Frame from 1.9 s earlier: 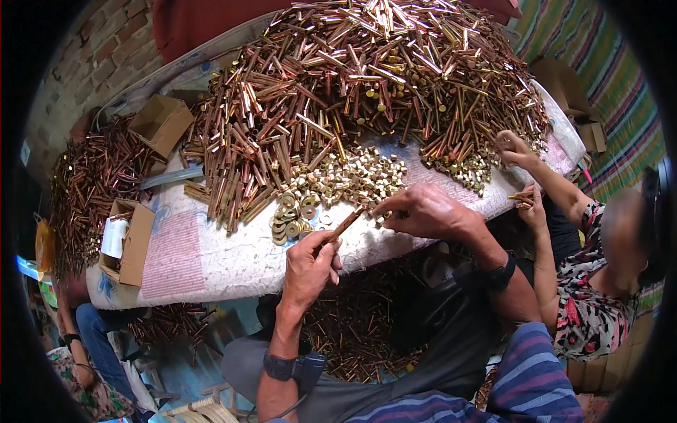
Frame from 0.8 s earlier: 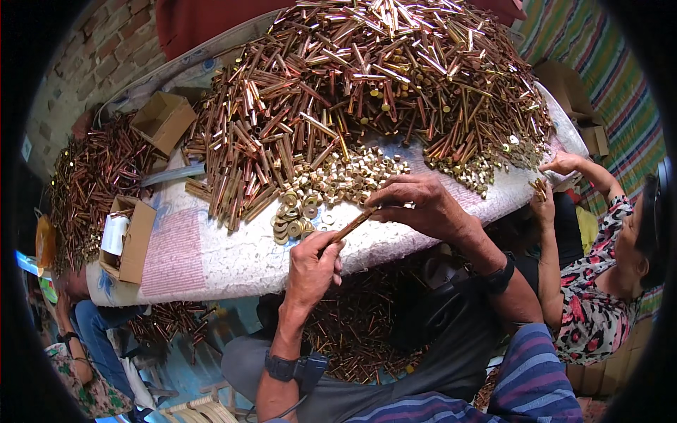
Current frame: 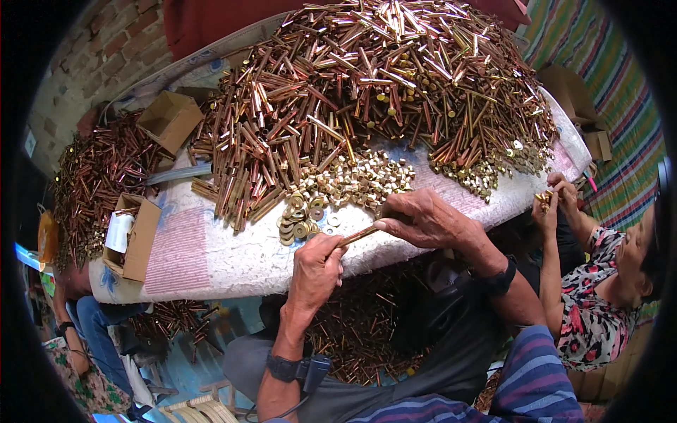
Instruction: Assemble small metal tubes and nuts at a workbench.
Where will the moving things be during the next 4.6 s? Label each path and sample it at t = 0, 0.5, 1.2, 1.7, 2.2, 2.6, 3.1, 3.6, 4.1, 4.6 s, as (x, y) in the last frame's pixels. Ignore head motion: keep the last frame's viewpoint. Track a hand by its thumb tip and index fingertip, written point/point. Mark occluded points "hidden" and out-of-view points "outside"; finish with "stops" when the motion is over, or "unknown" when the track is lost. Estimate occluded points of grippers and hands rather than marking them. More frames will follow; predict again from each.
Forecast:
brass threaded bolt: (350, 152) (350, 152) (350, 152) (350, 152) (360, 143) (373, 210) (309, 216) (311, 218) (330, 224) (327, 222)
left hand: (342, 249)/(347, 244) (343, 249)/(348, 244) (345, 251)/(345, 243) (338, 245)/(339, 237) (343, 244)/(343, 238) (343, 242)/(334, 219) (309, 232)/(316, 231) (313, 236)/(318, 237) (326, 238)/(333, 242) (323, 237)/(330, 241)
right hand: (381, 226)/(398, 220) (373, 223)/(388, 226) (380, 224)/(405, 242) (354, 169)/(381, 171) (377, 154)/(388, 157) (404, 210)/(408, 219) (345, 215)/(339, 203) (346, 229)/(354, 214) (349, 198)/(345, 197) (351, 193)/(338, 190)

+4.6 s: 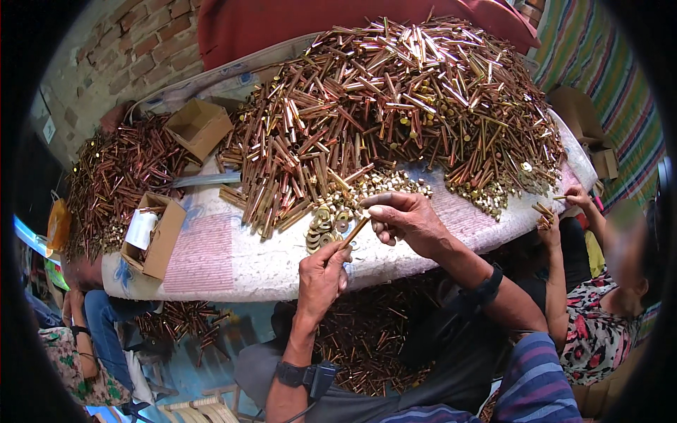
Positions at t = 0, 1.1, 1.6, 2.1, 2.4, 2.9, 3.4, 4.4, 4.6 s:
brass threaded bolt: (353, 234) (355, 236) (339, 226) (339, 223) (348, 228) (359, 232) (355, 246) (348, 231) (347, 229)
copper-colored metal tube: (359, 172) (359, 172) (352, 176) (361, 170) (376, 187) (386, 189) (363, 234) (352, 226) (349, 224)
right hand: (375, 207)/(363, 205) (373, 222)/(356, 213) (346, 184)/(352, 179) (363, 178)/(365, 186) (373, 197)/(371, 200) (383, 198)/(379, 200) (364, 249)/(362, 246) (386, 221)/(393, 214) (381, 215)/(380, 204)

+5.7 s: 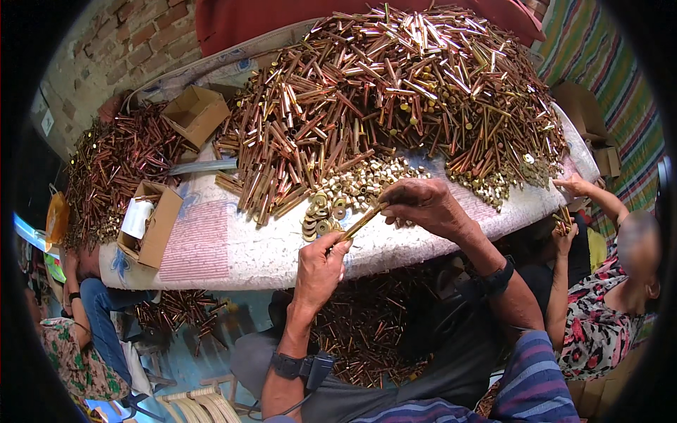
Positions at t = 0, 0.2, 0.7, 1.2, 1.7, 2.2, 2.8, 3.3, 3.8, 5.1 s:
brass threaded bolt: (359, 225) (358, 227) (358, 233) (363, 235) (371, 236) (363, 234) (365, 235) (362, 230) (361, 230) hidden
copper-colored metal tube: (363, 221) (362, 224) (363, 231) (367, 233) (375, 232) (368, 231) (369, 232) (365, 227) (365, 227) hidden
left hand: (348, 242)/(349, 241) (343, 244)/(343, 239) (343, 246)/(344, 239) (350, 250)/(348, 248) (356, 249)/(355, 244) (351, 251)/(349, 251) (351, 250)/(350, 244) (352, 248)/(352, 258) (350, 249)/(352, 253) (358, 255)/(358, 255)
right hand: (387, 212)/(384, 199) (385, 215)/(386, 206) (382, 217)/(397, 223) (380, 218)/(392, 230) (384, 215)/(397, 223) (382, 216)/(400, 230) (386, 223)/(382, 217) (386, 208)/(383, 210) (381, 214)/(392, 216) (376, 145)/(393, 148)

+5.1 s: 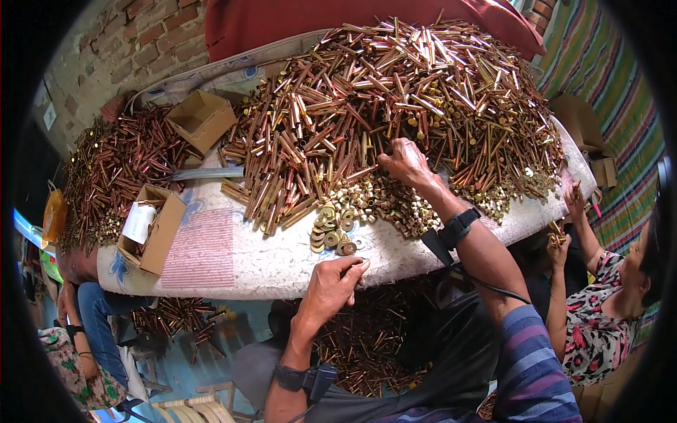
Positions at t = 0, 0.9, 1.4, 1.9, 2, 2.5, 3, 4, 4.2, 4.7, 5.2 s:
brass threaded bolt: (365, 171) (331, 241) (315, 226) (355, 232) (363, 233) (361, 243) (347, 230) (345, 225) (350, 224) (355, 233) (353, 254)
copper-colored metal tube: hidden hidden hidden hidden hidden hidden hidden (371, 176) (382, 193) (390, 204) (363, 245)
flat brass washer: hidden hidden hidden hidden (379, 208) (370, 222) (344, 248) (343, 241) (344, 245) (346, 249) hidden
left hand: (365, 266)/(365, 266) (341, 242)/(354, 253) (319, 237)/(331, 253) (358, 251)/(355, 268) (367, 253)/(364, 267) (356, 260)/(355, 265) (352, 253)/(355, 258) (347, 246)/(353, 252) (348, 248)/(354, 254) (346, 253)/(353, 253) (358, 257)/(357, 245)
right hand: (382, 158)/(398, 161) (366, 255)/(361, 247) (358, 250)/(368, 237) (381, 210)/(376, 208) (387, 207)/(380, 203) (377, 221)/(367, 219) (374, 201)/(368, 189) (390, 182)/(394, 183) (409, 182)/(404, 185) (413, 189)/(412, 195) (372, 229)/(389, 233)

